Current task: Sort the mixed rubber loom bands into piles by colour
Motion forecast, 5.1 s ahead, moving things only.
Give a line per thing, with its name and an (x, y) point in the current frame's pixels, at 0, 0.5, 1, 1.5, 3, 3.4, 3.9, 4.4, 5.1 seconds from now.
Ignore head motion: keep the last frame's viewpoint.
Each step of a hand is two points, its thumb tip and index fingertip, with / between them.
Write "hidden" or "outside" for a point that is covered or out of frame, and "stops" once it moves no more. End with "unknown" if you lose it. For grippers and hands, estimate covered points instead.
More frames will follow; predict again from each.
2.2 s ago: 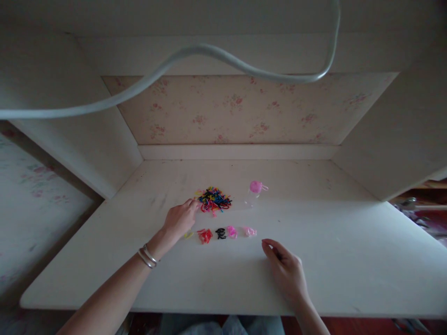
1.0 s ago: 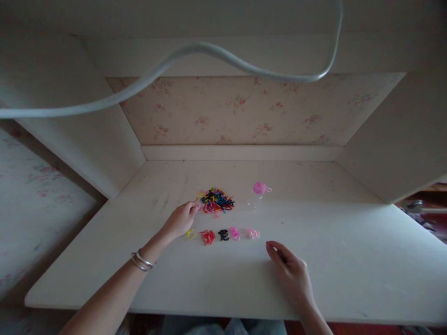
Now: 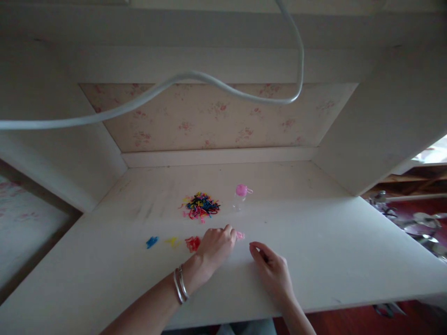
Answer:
bright pink loom band: hidden (185, 214) (185, 214) (185, 214) (185, 216) (205, 217) (216, 235) (222, 246) (219, 242)
left hand: (232, 235)/(233, 239) (174, 243)/(175, 240) (144, 260)/(148, 254) (143, 261)/(150, 255) (146, 261)/(154, 256) (148, 263)/(155, 257) (152, 263)/(158, 260) (155, 262)/(159, 260) (156, 263)/(161, 259)
right hand: (252, 248)/(248, 247) (253, 249)/(250, 248) (240, 248)/(240, 248) (188, 226)/(188, 221) (187, 218)/(188, 222) (207, 221)/(205, 219) (221, 238)/(217, 235) (229, 260)/(223, 253) (224, 256)/(217, 247)

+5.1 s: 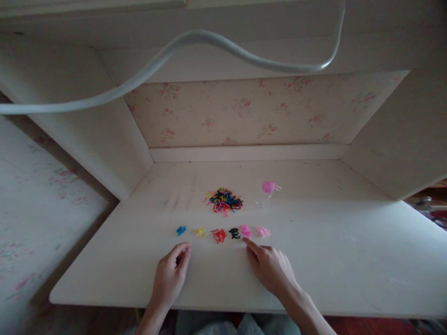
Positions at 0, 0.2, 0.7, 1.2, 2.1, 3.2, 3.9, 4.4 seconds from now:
pale coloured loom band: hidden hidden (207, 204) (207, 205) (222, 221) hidden hidden hidden
red loom band: hidden hidden hidden hidden hidden (213, 209) (215, 230) (219, 239)
left hand: (189, 250)/(191, 247) (190, 250)/(193, 249) (206, 209)/(206, 208) (207, 210)/(207, 212) (221, 222)/(223, 223) (185, 259)/(189, 256) stops
right hand: (251, 249)/(243, 240) (258, 258)/(249, 251) (264, 261)/(256, 258) (266, 256)/(258, 253) (267, 256)/(260, 254) (216, 213)/(218, 216) (218, 229)/(221, 237) (222, 242)/(221, 245)

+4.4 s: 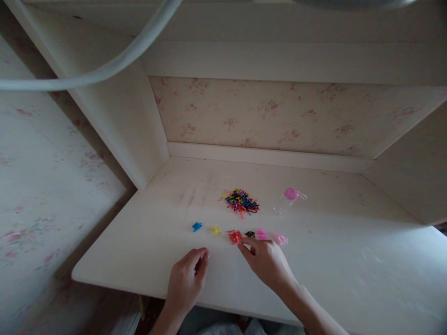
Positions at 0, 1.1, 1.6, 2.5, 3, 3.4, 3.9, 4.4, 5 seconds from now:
bright pink loom band: hidden (237, 213) (233, 208) (269, 237) hidden hidden hidden hidden hidden
pink loom band: hidden (242, 216) (242, 216) (242, 216) (242, 216) (242, 216) (242, 215) (247, 216) (271, 241)
left hand: (207, 257)/(210, 255) (243, 213)/(235, 215) (232, 211)/(231, 211) (271, 239)/(269, 238) (218, 246)/(215, 252) (207, 247)/(204, 260) (204, 244)/(202, 259) (205, 245)/(203, 258) (209, 246)/(205, 257)
right hand: (243, 243)/(240, 247) (291, 258)/(285, 264) (292, 258)/(286, 264) (294, 258)/(286, 263) (291, 259)/(285, 265) (280, 246)/(277, 255) (242, 217)/(245, 218) (251, 216)/(250, 222) (278, 245)/(272, 245)

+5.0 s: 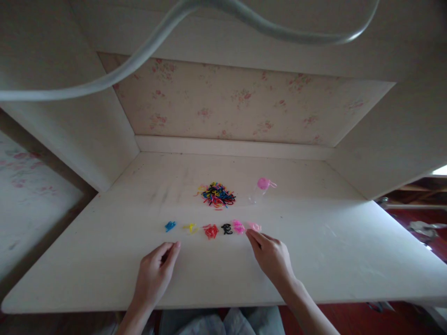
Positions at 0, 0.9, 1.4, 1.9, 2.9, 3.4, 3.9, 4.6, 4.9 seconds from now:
black loom band: hidden hidden hidden hidden hidden hidden (210, 180) (209, 181) (212, 194)
left hand: (179, 246)/(177, 257) (181, 246)/(178, 254) (182, 246)/(179, 253) (182, 246)/(180, 256) (181, 246)/(178, 259) (183, 246)/(179, 260) (211, 185)/(213, 185) (207, 181)/(207, 183) (211, 196)/(211, 196)
right hand: (251, 235)/(246, 234) (251, 240)/(247, 237) (246, 236)/(243, 233) (259, 236)/(255, 234) (262, 242)/(258, 239) (262, 243)/(258, 240) (265, 235)/(260, 237) stops

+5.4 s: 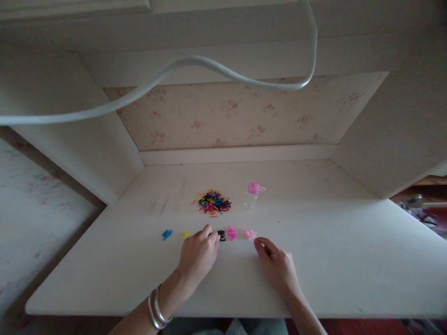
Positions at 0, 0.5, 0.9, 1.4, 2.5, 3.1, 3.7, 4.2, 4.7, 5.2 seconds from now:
blue loom band: hidden hidden hidden hidden (217, 211) (164, 233) hidden hidden hidden hidden
red loom band: hidden hidden hidden hidden hidden hidden hidden hidden (209, 212) (201, 236)
left hand: (218, 236)/(216, 243) (213, 243)/(214, 245) (163, 256)/(165, 255) (157, 260)/(160, 259) (161, 262)/(164, 260) (157, 260)/(161, 258) (169, 253)/(172, 253) (211, 219)/(212, 219) (208, 216)/(210, 218) (196, 237)/(198, 240)
right hand: (258, 242)/(254, 244) (258, 242)/(255, 244) (257, 243)/(255, 245) (229, 219)/(228, 221) (220, 211)/(220, 216) (168, 235)/(173, 241) (250, 256)/(251, 258) (253, 253)/(251, 257) stops

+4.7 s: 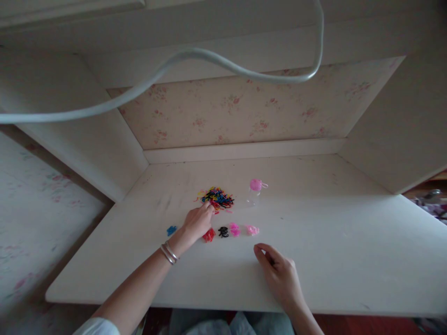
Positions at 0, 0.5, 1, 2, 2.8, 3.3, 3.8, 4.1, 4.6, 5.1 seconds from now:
red loom band: (212, 208) (204, 232) (206, 237) hidden hidden hidden hidden hidden hidden hidden
red loom band: hidden hidden hidden hidden (201, 207) (211, 205) (206, 231) (202, 234) (203, 238) hidden
left hand: (210, 213)/(213, 214) (199, 233)/(201, 235) (204, 240)/(205, 241) (181, 254)/(184, 252) (179, 254)/(184, 253) (181, 256)/(186, 255) (184, 257)/(188, 257) stops
right hand: (258, 249)/(255, 252) (256, 250)/(254, 253) (255, 251)/(254, 254) (223, 226)/(221, 230) (200, 205)/(205, 209) (212, 203)/(214, 209) (212, 238)/(209, 234) (209, 242)/(203, 237) (213, 245)/(207, 243) (234, 259)/(233, 258)

